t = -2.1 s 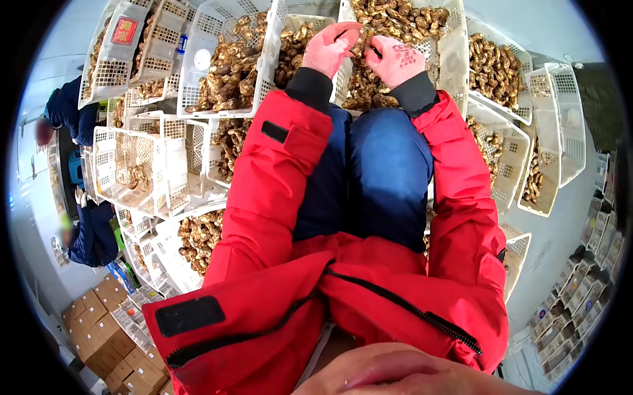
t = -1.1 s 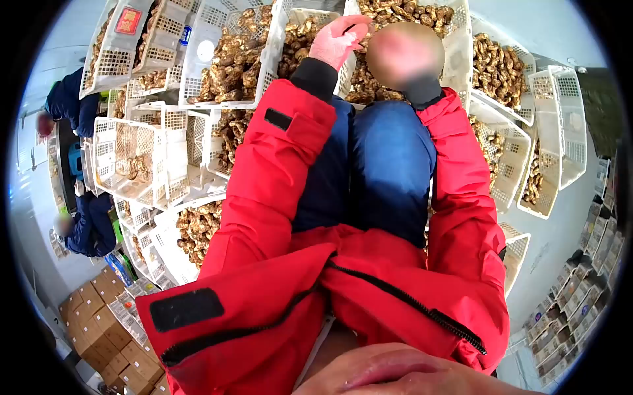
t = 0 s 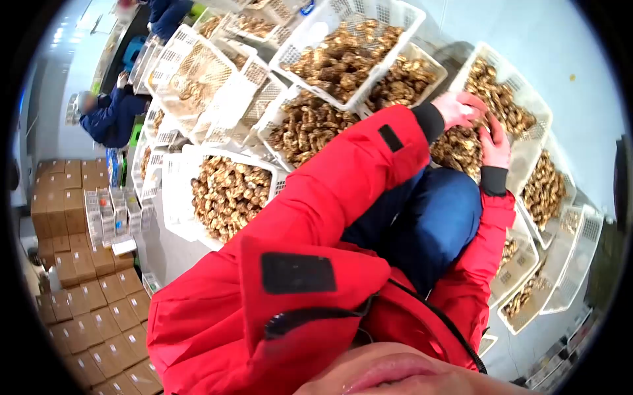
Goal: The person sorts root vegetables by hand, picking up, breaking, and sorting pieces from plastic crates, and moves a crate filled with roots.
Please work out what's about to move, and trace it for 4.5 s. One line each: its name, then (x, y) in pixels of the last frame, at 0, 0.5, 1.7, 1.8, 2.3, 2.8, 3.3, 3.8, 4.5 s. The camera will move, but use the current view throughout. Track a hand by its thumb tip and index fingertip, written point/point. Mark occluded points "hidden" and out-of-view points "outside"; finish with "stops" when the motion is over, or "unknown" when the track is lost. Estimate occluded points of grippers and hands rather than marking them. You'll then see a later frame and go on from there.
slender pale root piece: hidden hidden hidden hidden hidden (466, 109) (491, 112) (483, 103) (483, 105)
left hand: (477, 112)/(484, 109) (462, 94)/(467, 97) (453, 71)/(462, 80) (452, 71)/(462, 81) (448, 71)/(458, 78) (450, 72)/(462, 81) (469, 104)/(469, 113) (469, 101)/(473, 103) (470, 102)/(471, 96)
right hand: (482, 128)/(490, 113) (491, 137)/(492, 131) (472, 148)/(473, 141) (473, 148)/(473, 142) (464, 131)/(468, 120) (476, 110)/(475, 104) (500, 116)/(494, 95) (501, 111)/(489, 91) (491, 113)/(495, 93)

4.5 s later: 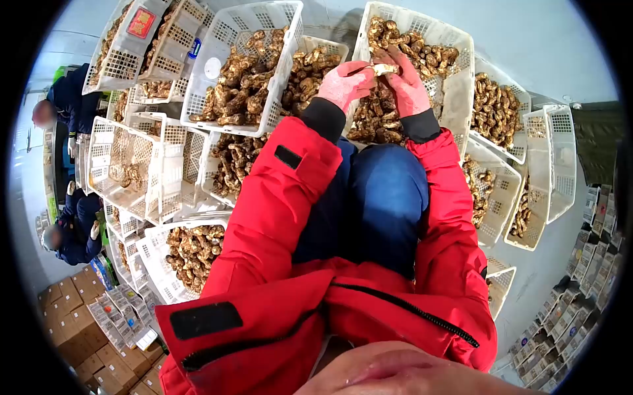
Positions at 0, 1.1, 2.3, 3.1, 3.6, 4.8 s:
slender pale root piece: (384, 69) (380, 73) (463, 184) hidden hidden hidden
left hand: (367, 74)/(368, 66) (353, 64)/(358, 63) (345, 53)/(356, 56) (347, 57)/(362, 58) (354, 56)/(368, 62) (371, 63)/(378, 62)
right hand: (393, 74)/(392, 49) (399, 79)/(394, 77) (458, 189)/(458, 183) (449, 181)/(448, 174) (434, 220)/(430, 220) (428, 57)/(433, 54)

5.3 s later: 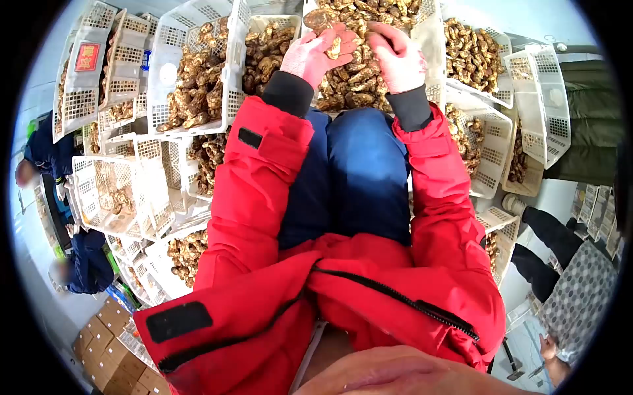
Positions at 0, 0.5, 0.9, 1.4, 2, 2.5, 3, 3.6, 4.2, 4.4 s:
root piece with a broad brown cap: (325, 29) (355, 38) (353, 45) (357, 49) (378, 34) (364, 48) (374, 46) (375, 53) (386, 67) (386, 68)
left hand: (330, 36)/(340, 25) (341, 40)/(359, 45) (332, 41)/(351, 39) (337, 38)/(353, 44) (356, 44)/(366, 53) (343, 51)/(353, 52) (358, 61)/(361, 50) (347, 50)/(349, 52) stops
right hand: (375, 39)/(374, 24) (373, 43)/(367, 20) (379, 45)/(372, 27) (384, 50)/(379, 25) (385, 53)/(388, 27) (387, 48)/(382, 26) (392, 55)/(386, 39) (384, 50)/(383, 41) (385, 61)/(387, 59) (392, 56)/(386, 62)

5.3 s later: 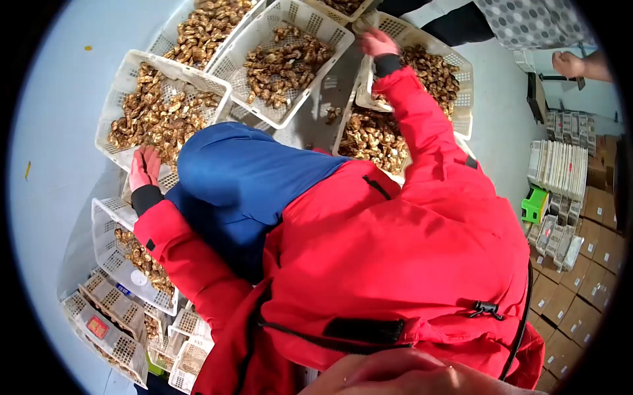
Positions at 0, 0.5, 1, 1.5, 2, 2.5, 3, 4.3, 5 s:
short brown root piece: hidden hidden hidden hidden (153, 106) (130, 129) (125, 136) hidden hidden
left hand: (134, 153)/(143, 147) (130, 159)/(135, 153) (119, 184)/(126, 172) (113, 182)/(122, 170) (115, 179)/(123, 169) (116, 179)/(125, 169) (119, 180)/(127, 168) (119, 178)/(126, 169) (112, 181)/(120, 168)
right hand: (372, 39)/(363, 32) (314, 31)/(294, 30) (167, 87)/(166, 89) (152, 109)/(145, 95) (154, 111)/(146, 97) (129, 120)/(125, 123) (129, 132)/(125, 129) (161, 112)/(159, 101) (167, 115)/(168, 111)

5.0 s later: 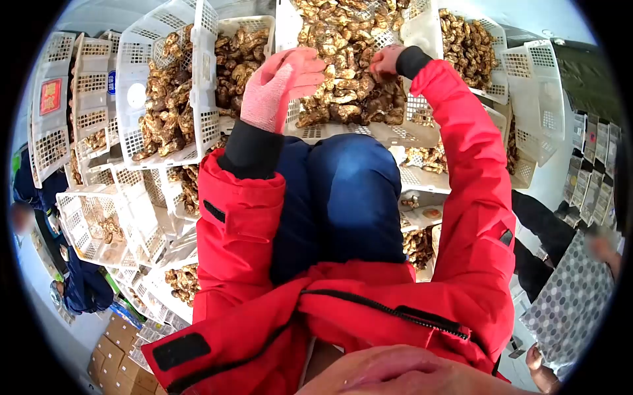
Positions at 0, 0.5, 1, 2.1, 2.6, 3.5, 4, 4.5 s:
brown knobby root piece: hidden (363, 18) (372, 32) hidden hidden hidden hidden hidden
thick root piece with a pale stem: hidden hidden hidden hidden hidden hidden (376, 25) (346, 86)
left hand: (293, 56)/(310, 52) (293, 59)/(309, 55) (295, 60)/(309, 58) (312, 71)/(323, 66) (319, 66)/(330, 63) (324, 67)/(331, 64) (313, 62)/(323, 58) (319, 74)/(327, 51)
right hand: (371, 58)/(372, 53) (363, 21)/(361, 5) (377, 48)/(372, 23) (436, 60)/(427, 47) (392, 8)/(396, 9) (376, 7)/(382, 19) (385, 20)/(378, 24) (366, 95)/(348, 91)

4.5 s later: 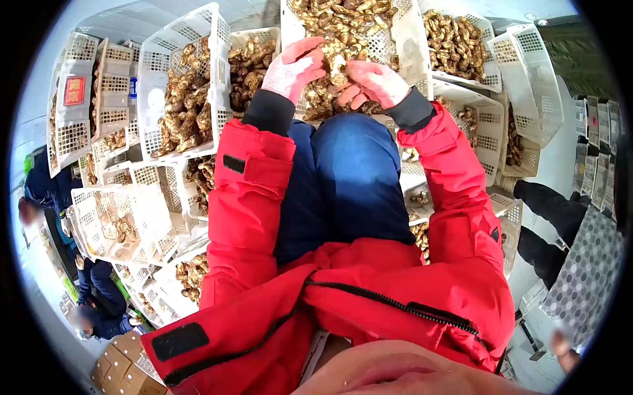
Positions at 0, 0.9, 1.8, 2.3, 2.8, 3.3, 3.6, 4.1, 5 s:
thick root piece with a pale stem: (337, 65) (342, 54) (373, 61) (349, 67) hidden hidden hidden hidden hidden
curved golden root piece: hidden hidden hidden hidden hidden (364, 1) (368, 4) (377, 15) (460, 113)
left hand: (315, 55)/(321, 41) (313, 51)/(319, 35) (329, 62)/(335, 48) (327, 60)/(331, 49) (314, 53)/(326, 52) (326, 48)/(335, 51) (325, 49)/(335, 51) (319, 57)/(326, 59) (312, 55)/(321, 55)
right hand: (354, 70)/(341, 71) (360, 72)/(354, 58) (389, 73)/(379, 64) (356, 82)/(354, 58) (459, 104)/(439, 92) (362, 1)/(376, 3) (371, 7)/outside (376, 24)/(375, 22) (464, 119)/(461, 105)

